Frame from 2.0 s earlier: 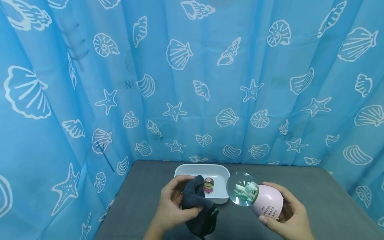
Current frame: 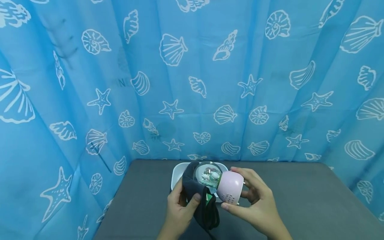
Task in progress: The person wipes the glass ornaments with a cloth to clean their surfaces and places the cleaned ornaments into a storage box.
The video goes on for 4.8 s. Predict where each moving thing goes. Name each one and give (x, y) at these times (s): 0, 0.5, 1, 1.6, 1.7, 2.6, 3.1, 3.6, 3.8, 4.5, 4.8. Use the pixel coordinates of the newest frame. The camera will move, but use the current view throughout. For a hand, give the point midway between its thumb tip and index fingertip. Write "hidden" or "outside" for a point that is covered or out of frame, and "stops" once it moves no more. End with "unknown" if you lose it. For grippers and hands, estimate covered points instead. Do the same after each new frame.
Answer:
snow globe with pink base: (220, 183) (220, 185) (222, 189) (220, 191) (219, 191) (220, 195) (227, 204) (225, 204) (224, 204) (213, 198) (213, 197)
dark gray cleaning cloth: (198, 198) (198, 198) (198, 200) (198, 200) (197, 200) (197, 202) (203, 208) (201, 208) (200, 209) (189, 205) (190, 203)
left hand: (200, 182) (202, 185) (203, 187) (200, 186) (200, 187) (203, 188) (210, 194) (209, 195) (208, 196) (196, 192) (196, 188)
right hand: (232, 185) (233, 185) (236, 185) (233, 189) (232, 189) (234, 200) (240, 208) (238, 202) (237, 201) (223, 191) (223, 191)

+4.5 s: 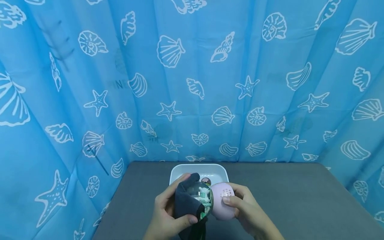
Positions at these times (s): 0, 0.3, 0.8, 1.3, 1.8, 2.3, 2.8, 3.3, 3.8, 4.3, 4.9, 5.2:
snow globe with pink base: (212, 199) (211, 199) (207, 199) (205, 200) (205, 200) (208, 205) (206, 206) (202, 204) (203, 202) (201, 203) stops
dark gray cleaning cloth: (188, 207) (188, 204) (184, 204) (183, 203) (186, 202) (186, 204) (183, 207) (176, 207) (176, 206) (174, 203) (182, 202) (184, 202)
left hand: (195, 193) (194, 190) (193, 188) (192, 184) (196, 183) (198, 187) (195, 192) (187, 192) (187, 190) (180, 187) (184, 179) (190, 181)
right hand: (221, 192) (222, 192) (219, 195) (217, 198) (217, 204) (219, 208) (218, 203) (213, 197) (213, 191) (213, 200) (204, 214) (204, 215)

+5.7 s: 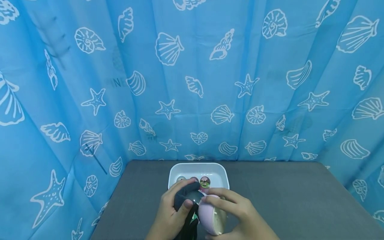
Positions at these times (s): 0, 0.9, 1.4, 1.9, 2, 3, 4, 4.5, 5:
snow globe with pink base: (205, 211) (200, 204) (193, 200) (197, 196) (197, 196) (213, 190) (224, 177) (229, 179) (227, 189)
dark gray cleaning cloth: (185, 205) (175, 208) (168, 203) (171, 202) (172, 202) (185, 202) (183, 198) stops
left hand: (198, 188) (177, 190) (162, 184) (170, 188) (172, 190) (186, 191) (180, 188) stops
right hand: (209, 218) (212, 197) (205, 188) (209, 186) (210, 185) (228, 179) (237, 174) stops

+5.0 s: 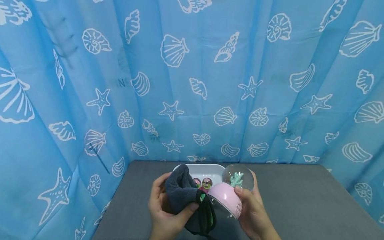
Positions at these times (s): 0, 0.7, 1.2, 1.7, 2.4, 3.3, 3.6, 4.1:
snow globe with pink base: (232, 190) (237, 185) (229, 189) (222, 186) (225, 199) (222, 190) (223, 189) (224, 192)
dark gray cleaning cloth: (190, 198) (197, 203) (200, 205) (196, 202) (196, 204) (198, 203) (200, 203) (202, 205)
left hand: (187, 187) (198, 193) (203, 195) (202, 192) (202, 194) (205, 193) (207, 195) (210, 198)
right hand: (242, 175) (247, 181) (238, 183) (237, 184) (240, 208) (238, 183) (239, 178) (241, 178)

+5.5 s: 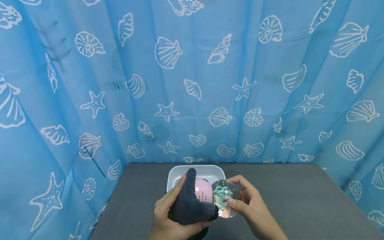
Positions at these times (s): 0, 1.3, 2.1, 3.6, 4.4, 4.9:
snow globe with pink base: (216, 196) (214, 193) (213, 188) (216, 168) (215, 171) (215, 173)
dark gray cleaning cloth: (193, 206) (192, 205) (187, 199) (176, 200) (177, 201) (179, 202)
left hand: (200, 199) (201, 195) (194, 191) (184, 190) (186, 190) (187, 192)
right hand: (230, 190) (228, 195) (225, 192) (218, 166) (215, 168) (215, 171)

